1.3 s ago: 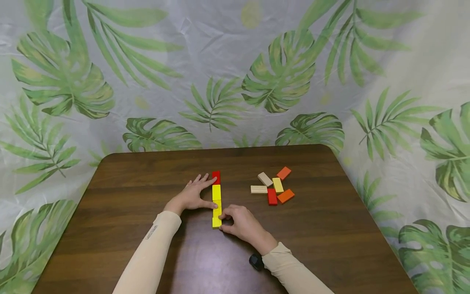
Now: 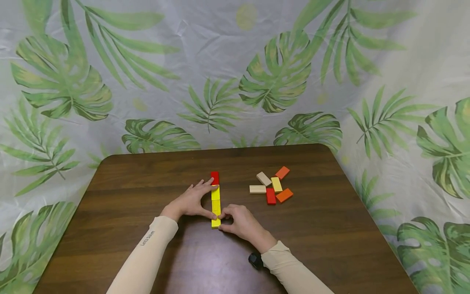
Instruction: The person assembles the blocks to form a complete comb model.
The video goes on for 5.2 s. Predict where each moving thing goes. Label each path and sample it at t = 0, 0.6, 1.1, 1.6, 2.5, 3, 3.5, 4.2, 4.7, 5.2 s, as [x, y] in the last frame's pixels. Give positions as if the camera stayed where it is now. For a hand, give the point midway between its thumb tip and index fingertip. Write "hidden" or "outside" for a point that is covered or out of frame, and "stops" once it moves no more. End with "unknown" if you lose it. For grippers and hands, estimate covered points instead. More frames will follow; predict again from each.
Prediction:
right hand: [224, 223] [224, 223] [224, 223] [225, 222] [268, 198] [276, 197] stops

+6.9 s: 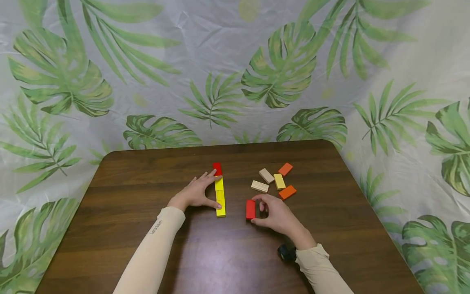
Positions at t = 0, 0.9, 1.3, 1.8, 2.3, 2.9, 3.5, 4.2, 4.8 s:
red rectangular block: [250, 210] [232, 224] [226, 226] [224, 226] stops
right hand: [257, 210] [238, 224] [233, 226] [231, 225] stops

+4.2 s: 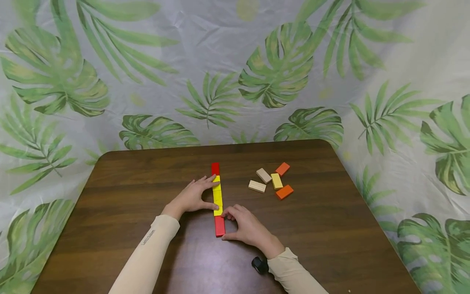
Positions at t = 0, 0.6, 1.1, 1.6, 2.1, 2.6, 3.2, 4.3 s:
left hand: [225, 194] [224, 203] stops
right hand: [227, 226] [227, 225] [226, 224] [236, 218] [265, 202] [287, 191] stops

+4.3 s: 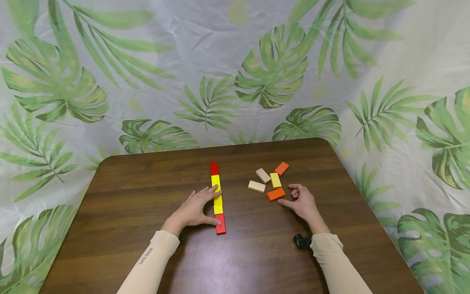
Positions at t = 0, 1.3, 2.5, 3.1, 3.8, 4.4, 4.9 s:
orange rectangular block: [275, 194] [282, 192] [273, 196] [246, 217] [226, 241] [223, 243] [223, 244]
right hand: [288, 193] [286, 192] [279, 197] [252, 218] [232, 240] [228, 243] [228, 244]

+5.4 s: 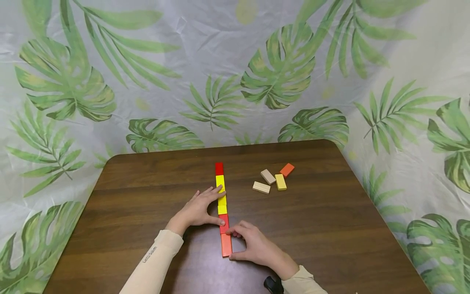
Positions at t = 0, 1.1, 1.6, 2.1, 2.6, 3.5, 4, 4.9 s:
striped natural wood block: [261, 187] [261, 187] [261, 187] [261, 187] [261, 187] [261, 187] [250, 178] [235, 165]
right hand: [232, 245] [232, 245] [238, 234] [261, 204] [273, 190] [271, 190] [260, 179] [245, 165]

